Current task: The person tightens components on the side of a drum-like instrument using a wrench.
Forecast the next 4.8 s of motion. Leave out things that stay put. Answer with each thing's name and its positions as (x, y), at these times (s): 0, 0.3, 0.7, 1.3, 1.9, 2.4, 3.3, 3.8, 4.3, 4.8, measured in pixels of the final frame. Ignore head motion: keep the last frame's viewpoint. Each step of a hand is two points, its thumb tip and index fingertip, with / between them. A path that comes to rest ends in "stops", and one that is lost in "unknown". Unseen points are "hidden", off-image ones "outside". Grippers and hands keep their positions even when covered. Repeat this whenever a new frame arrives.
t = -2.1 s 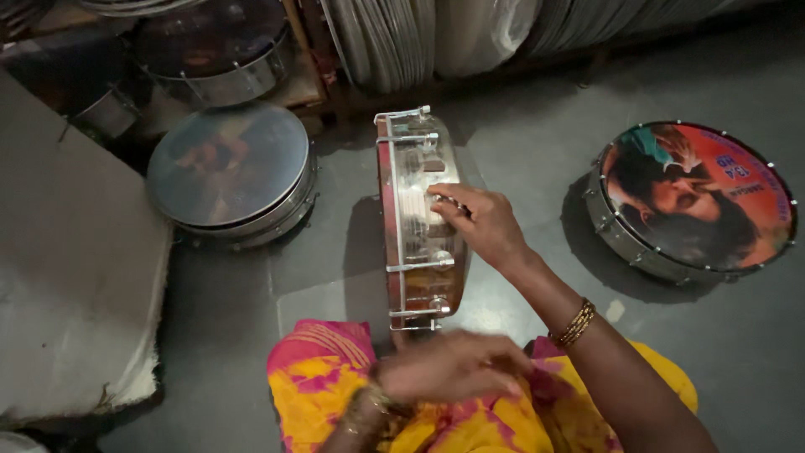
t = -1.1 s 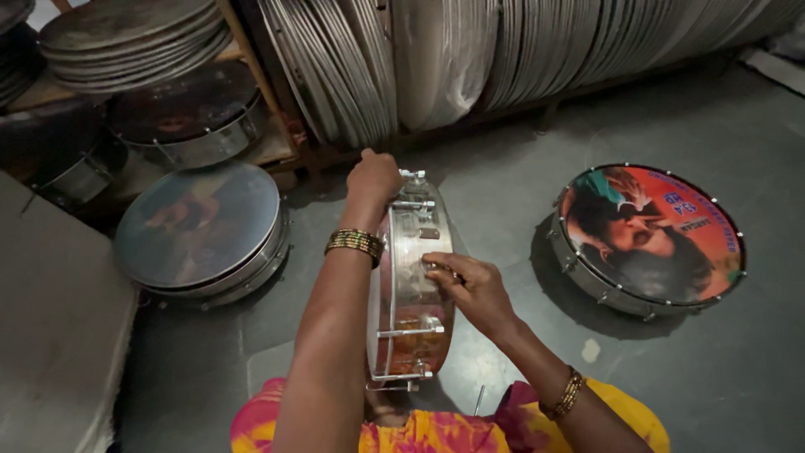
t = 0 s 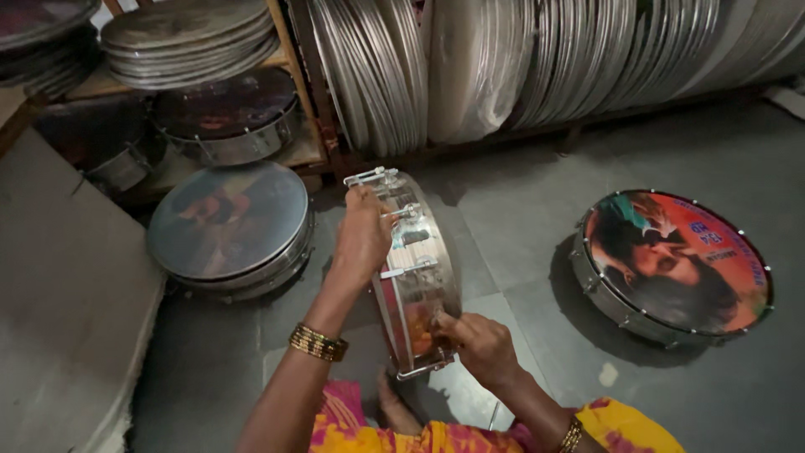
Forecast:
steel-shell drum with red rim: (413, 271) (411, 271) (411, 277) (418, 283) (416, 282) (416, 281) (417, 288) stops
small steel wrench: hidden hidden hidden (497, 276) (476, 253) (453, 254) (480, 291) (451, 264) (435, 323) (460, 263)
left hand: (390, 217)/(378, 198) (393, 195)/(384, 198) (395, 196)/(383, 184) (405, 211)/(385, 181) (414, 214)/(390, 183) (417, 216)/(396, 183) (409, 214)/(396, 200) (411, 214)/(398, 195) (408, 215)/(395, 200) (406, 221)/(390, 194)
right hand: (451, 330)/(438, 313) (441, 329)/(433, 314) (467, 355)/(465, 342) (506, 252)/(497, 266) (477, 227)/(478, 224) (436, 218)/(440, 221) (500, 303)/(510, 289) (447, 238)/(443, 233) (432, 368)/(429, 370) (462, 232)/(459, 223)

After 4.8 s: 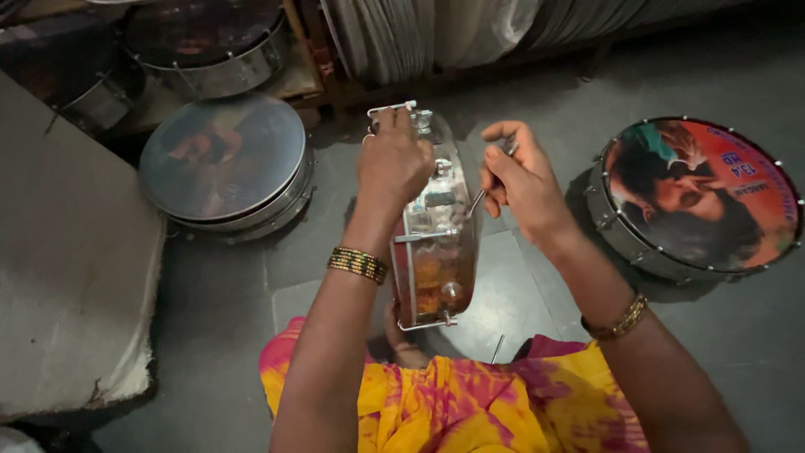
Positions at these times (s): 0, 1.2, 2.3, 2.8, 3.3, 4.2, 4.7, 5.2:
small steel wrench: (487, 185) (483, 189) (489, 248) hidden hidden hidden hidden hidden
left hand: (422, 140)/(403, 110) (422, 145)/(405, 115) (430, 142)/(414, 112) (461, 165)/(431, 138) (451, 160)/(442, 134) (449, 164)/(437, 136) stops
right hand: (492, 148)/(487, 139) (481, 157)/(474, 152) (466, 242)/(459, 220) (468, 235)/(473, 220) (478, 228)/(474, 198) (470, 219)/(469, 201) stops

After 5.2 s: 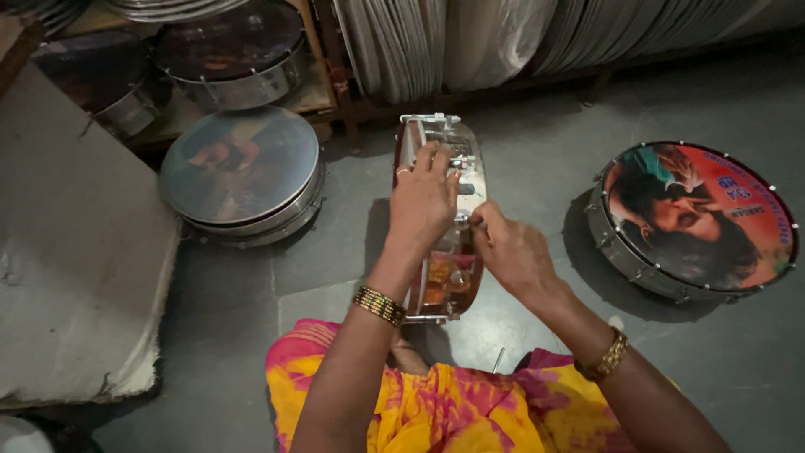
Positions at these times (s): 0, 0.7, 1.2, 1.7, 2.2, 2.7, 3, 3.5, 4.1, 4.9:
metal tension hook rod: (462, 219) (462, 219) (462, 219) (462, 219) (462, 219) (462, 219) (462, 219) (462, 219) (462, 219) (426, 232)
right hand: (478, 227)/(478, 208) (476, 225)/(477, 214) (479, 228)/(479, 207) (479, 233)/(475, 210) (479, 227)/(480, 216) (479, 230)/(480, 213) (477, 228)/(480, 216) (480, 225)/(480, 216) (490, 261)/(494, 248) (452, 243)/(455, 237)

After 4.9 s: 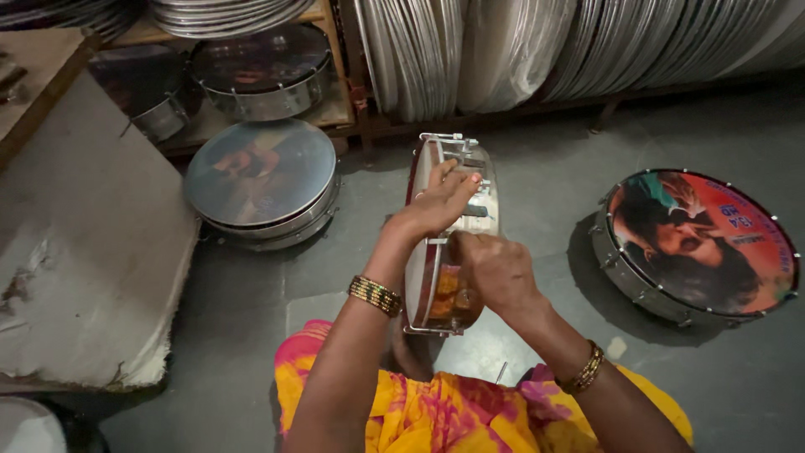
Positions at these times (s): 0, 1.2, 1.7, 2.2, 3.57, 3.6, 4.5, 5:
steel-shell drum with red rim: (450, 235) (438, 231) (455, 239) (454, 238) (442, 265) (443, 264) (449, 241) (442, 235)
small steel wrench: hidden hidden (514, 184) (508, 181) (496, 239) (496, 238) hidden hidden
metal tension hook rod: (439, 240) (488, 369) stops
left hand: (474, 180)/(470, 176) (441, 192)/(439, 165) (459, 216)/(470, 192) (458, 224)/(474, 196) (448, 245)/(461, 229) (448, 245)/(461, 227) (473, 161)/(470, 154) (455, 152)/(425, 142)
right hand: (463, 252)/(466, 246) (507, 301)/(507, 300) (534, 120)/(522, 128) (498, 123)/(491, 137) (500, 180)/(502, 179) (499, 179)/(501, 179) (478, 127)/(488, 151) (472, 111)/(470, 148)

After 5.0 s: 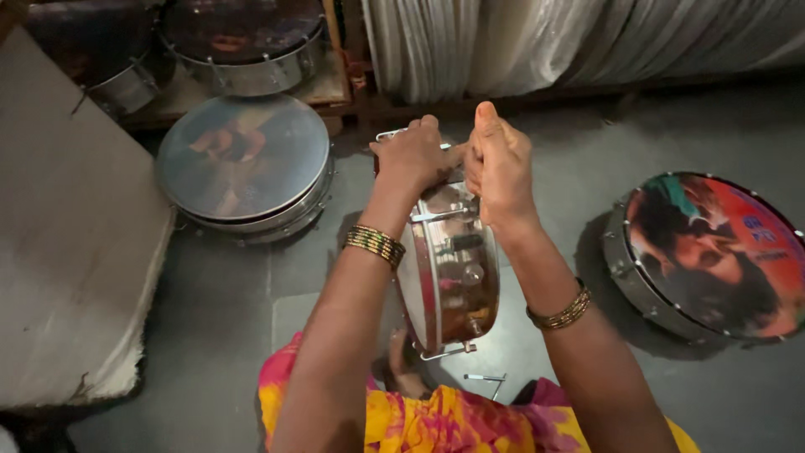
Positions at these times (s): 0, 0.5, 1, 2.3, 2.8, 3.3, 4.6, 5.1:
steel-shell drum with red rim: (447, 245) (449, 245) (450, 253) (449, 252) (460, 251) (465, 250) (467, 258) (474, 252)
small steel wrench: hidden hidden hidden hidden (538, 199) (534, 163) hidden hidden
left hand: (466, 149)/(431, 136) (475, 154)/(449, 139) (500, 171)/(475, 147) (493, 159)/(465, 127) (508, 166)/(471, 131) (520, 162)/(459, 135) (524, 178)/(471, 155) (538, 192)/(489, 157)
right hand: (494, 107)/(488, 153) (510, 124)/(498, 165) (541, 182)/(525, 216) (490, 276)/(494, 274) (547, 167)/(556, 149) (524, 155)/(532, 133) (538, 244)/(530, 266) (580, 253)/(555, 253)

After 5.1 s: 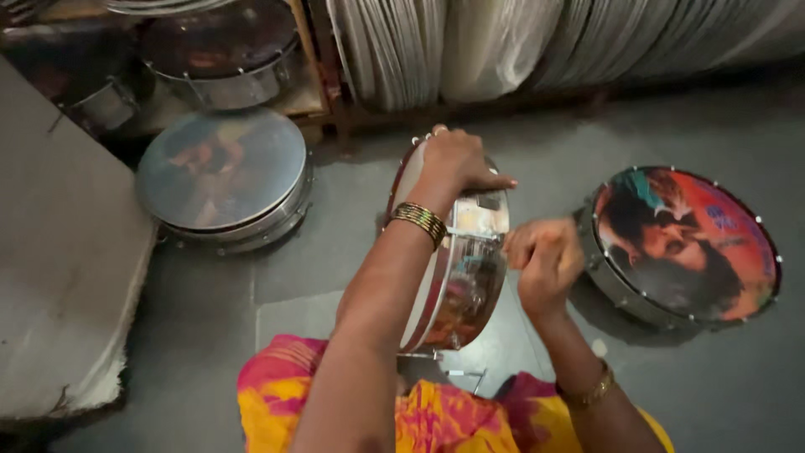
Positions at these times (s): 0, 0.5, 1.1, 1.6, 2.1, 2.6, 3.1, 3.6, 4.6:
steel-shell drum with red rim: (455, 249) (457, 253) (454, 252) (449, 248) (437, 257) (429, 231) (425, 227) (430, 226) (422, 226)
small steel wrench: hidden (518, 239) (508, 237) (493, 232) (472, 241) (456, 248) (482, 230) (509, 212) hidden
left hand: (512, 190)/(466, 159) (509, 183)/(459, 157) (505, 184)/(458, 152) (497, 174)/(453, 151) (482, 185)/(447, 149) (472, 175)/(442, 135) (467, 170)/(430, 129) (458, 165)/(427, 132) (458, 172)/(430, 135)
right hand: (548, 239)/(527, 242) (602, 234)/(564, 237) (569, 232)/(542, 234) (531, 254)/(510, 259) (496, 285)/(481, 286) (478, 272)/(470, 278) (483, 235)/(477, 225) (493, 176)/(474, 185) (451, 241)/(449, 246)

